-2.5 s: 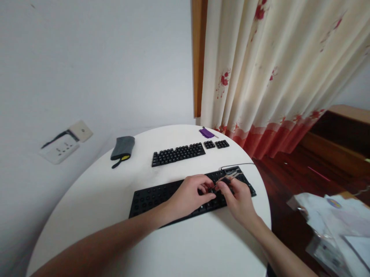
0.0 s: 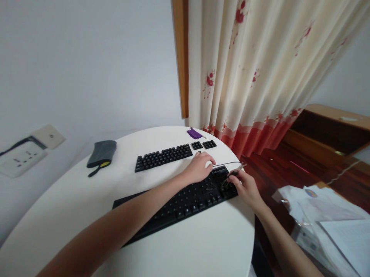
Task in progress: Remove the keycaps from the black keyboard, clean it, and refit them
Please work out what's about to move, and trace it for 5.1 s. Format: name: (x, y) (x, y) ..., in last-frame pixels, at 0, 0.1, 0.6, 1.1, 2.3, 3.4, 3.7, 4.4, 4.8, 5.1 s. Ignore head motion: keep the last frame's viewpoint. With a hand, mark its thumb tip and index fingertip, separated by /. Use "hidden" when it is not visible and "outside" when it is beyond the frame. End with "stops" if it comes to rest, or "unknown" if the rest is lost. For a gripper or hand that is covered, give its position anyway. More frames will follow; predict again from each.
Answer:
wire keycap puller with black handle: (234, 174) (229, 175) (226, 178) (227, 178) (223, 162) (228, 162) stops
black keycap: hidden hidden hidden hidden (213, 170) (216, 171) (207, 156) (207, 148) stops
left hand: (210, 165)/(215, 166) (211, 174)/(220, 176) (214, 183)/(221, 187) (216, 184)/(222, 187) (217, 174)/(217, 168) (219, 175)/(219, 171) (209, 159)/(209, 156) (209, 151)/(208, 149) (209, 151)/(205, 151) (210, 151)/(206, 152)
right hand: (229, 175)/(228, 179) (226, 179)/(225, 181) (222, 182)/(221, 185) (224, 181)/(223, 185) (220, 162)/(219, 165) (226, 163)/(224, 168) (227, 162)/(225, 166) (225, 163)/(222, 170) stops

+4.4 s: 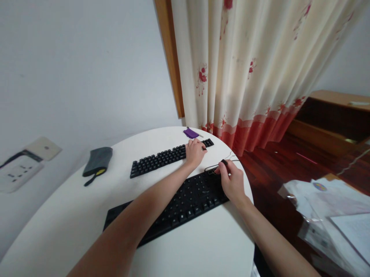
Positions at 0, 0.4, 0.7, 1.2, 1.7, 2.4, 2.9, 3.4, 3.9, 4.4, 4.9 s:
wire keycap puller with black handle: (223, 163) (223, 163) (223, 163) (223, 163) (224, 163) (232, 163) (232, 172) (228, 176) (222, 170) stops
left hand: (207, 151)/(205, 149) (206, 151)/(202, 151) (207, 150)/(204, 152) (202, 153)/(199, 151) (199, 154)/(196, 153) (192, 149)/(192, 146) (215, 190)/(218, 191) (214, 192)/(219, 194) (218, 192)/(216, 179) (211, 183)/(213, 179) (215, 186)/(219, 183)
right hand: (220, 164)/(218, 171) (220, 164)/(217, 172) (220, 165)/(218, 171) (220, 164)/(218, 172) (220, 165)/(218, 172) (230, 162)/(227, 168) (229, 174)/(229, 174) (224, 180)/(227, 186) (219, 170)/(220, 178) (218, 172)/(217, 176) (218, 172)/(217, 176)

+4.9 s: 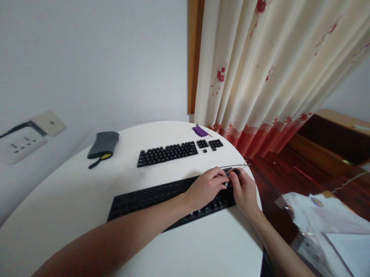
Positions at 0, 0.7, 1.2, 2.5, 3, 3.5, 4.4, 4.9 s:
wire keycap puller with black handle: (234, 172) (231, 179) (233, 151) (225, 148) (227, 144) (256, 171) (244, 178) (245, 182)
black keycap: (222, 179) (221, 178) (226, 152) (217, 149) stops
left hand: (227, 186)/(232, 184) (225, 184)/(222, 178) (216, 170)/(217, 179) (218, 174)/(217, 185) (219, 173)/(217, 184) (220, 175)/(218, 186) stops
right hand: (231, 173)/(229, 177) (224, 181)/(220, 177) (226, 155)/(226, 153) (219, 151)/(221, 151) (224, 145)/(221, 147) (245, 173)/(245, 177) (236, 183)/(239, 188) (238, 187)/(241, 192)

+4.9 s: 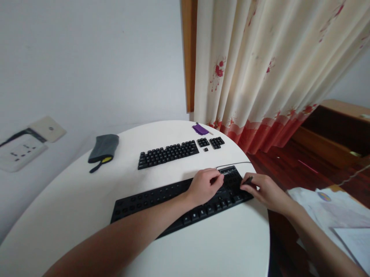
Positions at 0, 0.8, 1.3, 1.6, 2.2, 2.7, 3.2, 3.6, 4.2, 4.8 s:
wire keycap puller with black handle: (249, 181) (236, 165) (232, 163) (233, 163) (238, 172) (242, 161) (231, 145) stops
black keycap: hidden (226, 175) (226, 177) (227, 180) (225, 173) (229, 161) (224, 147) (222, 146) (223, 147) (225, 148)
left hand: (223, 176)/(221, 186) (228, 181)/(227, 173) (223, 181)/(227, 177) (225, 182)/(231, 180) (225, 178)/(223, 173) (218, 166)/(222, 170) (218, 169)/(222, 178) stops
right hand: (241, 186)/(245, 191) (230, 165)/(233, 174) (227, 165)/(228, 172) (227, 163)/(229, 174) (229, 172)/(228, 173) (230, 162)/(230, 162) (226, 149)/(227, 148) (226, 147)/(227, 149) (231, 149)/(227, 148) (228, 148)/(227, 146)

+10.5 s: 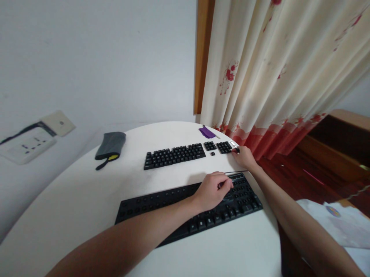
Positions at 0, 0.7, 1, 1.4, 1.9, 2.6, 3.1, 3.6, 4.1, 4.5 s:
wire keycap puller with black handle: (237, 149) (234, 150) (236, 151) (252, 155) (279, 179) (262, 200) (260, 200) (270, 187) (243, 149) (239, 152)
black keycap: hidden hidden hidden hidden hidden (252, 197) (251, 197) (263, 182) (238, 149) (233, 151)
right hand: (233, 152)/(232, 152) (228, 153)/(232, 154) (229, 153)/(233, 155) (243, 156)/(242, 159) (268, 176)/(260, 180) (252, 198)/(259, 207) (255, 199)/(262, 206) (262, 186)/(263, 190) (239, 150)/(240, 152) (235, 152)/(238, 154)

